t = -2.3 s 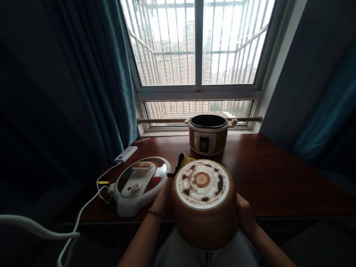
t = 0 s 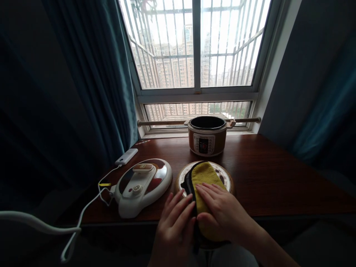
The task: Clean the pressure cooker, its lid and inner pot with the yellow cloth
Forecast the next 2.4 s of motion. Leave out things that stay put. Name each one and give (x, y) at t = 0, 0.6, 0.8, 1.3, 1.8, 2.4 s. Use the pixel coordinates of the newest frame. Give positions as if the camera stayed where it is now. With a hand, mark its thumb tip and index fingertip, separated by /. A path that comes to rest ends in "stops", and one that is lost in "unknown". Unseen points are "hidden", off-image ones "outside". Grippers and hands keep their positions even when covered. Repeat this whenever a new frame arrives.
yellow cloth with dark edging: (206, 185) (209, 189) (197, 186) (203, 181) (218, 176) (233, 211)
left hand: (193, 221)/(201, 204) (183, 215)/(194, 203) (183, 216)/(193, 203) (193, 218)/(194, 203) stops
right hand: (197, 217)/(194, 187) (206, 193)/(199, 184) (193, 198)/(182, 187) (195, 170)/(190, 164) (214, 161)/(212, 166) (240, 206)/(237, 191)

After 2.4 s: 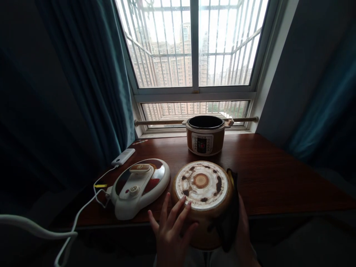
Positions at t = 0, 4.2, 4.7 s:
golden inner pot with dark interior: (202, 204) (213, 195) (223, 183)
left hand: (191, 219)/(191, 205) (168, 220)/(171, 218) (189, 206)/(187, 197)

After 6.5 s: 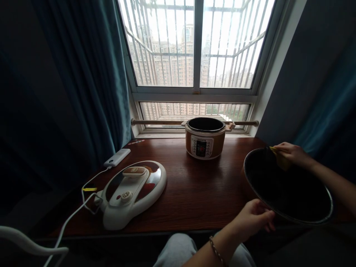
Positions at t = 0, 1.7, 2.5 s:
yellow cloth with dark edging: (280, 156) hidden (202, 142)
golden inner pot with dark interior: (286, 185) (273, 181) (273, 181)
left hand: (278, 217)/(275, 213) (228, 179)/(232, 167) (193, 163)/(194, 154)

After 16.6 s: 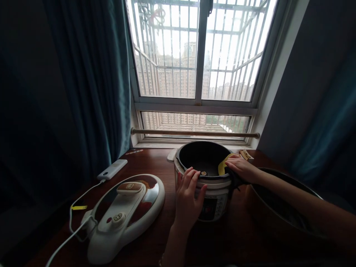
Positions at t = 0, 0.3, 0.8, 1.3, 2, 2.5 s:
yellow cloth with dark edging: (227, 169) (221, 154) (207, 143) (225, 158) (200, 166) (193, 170)
pressure cooker body: (205, 180) (205, 180) (206, 179) (206, 180) (214, 182) (211, 180)
left hand: (202, 185)/(201, 173) (202, 186)/(201, 173) (202, 185)/(201, 173) (202, 185)/(201, 173) (193, 191)/(195, 172) (210, 185)/(210, 169)
right hand: (225, 163)/(227, 171) (223, 151)/(226, 152) (212, 144)/(212, 145) (230, 154)/(228, 159) (197, 173)/(194, 174) (216, 167)/(208, 160)

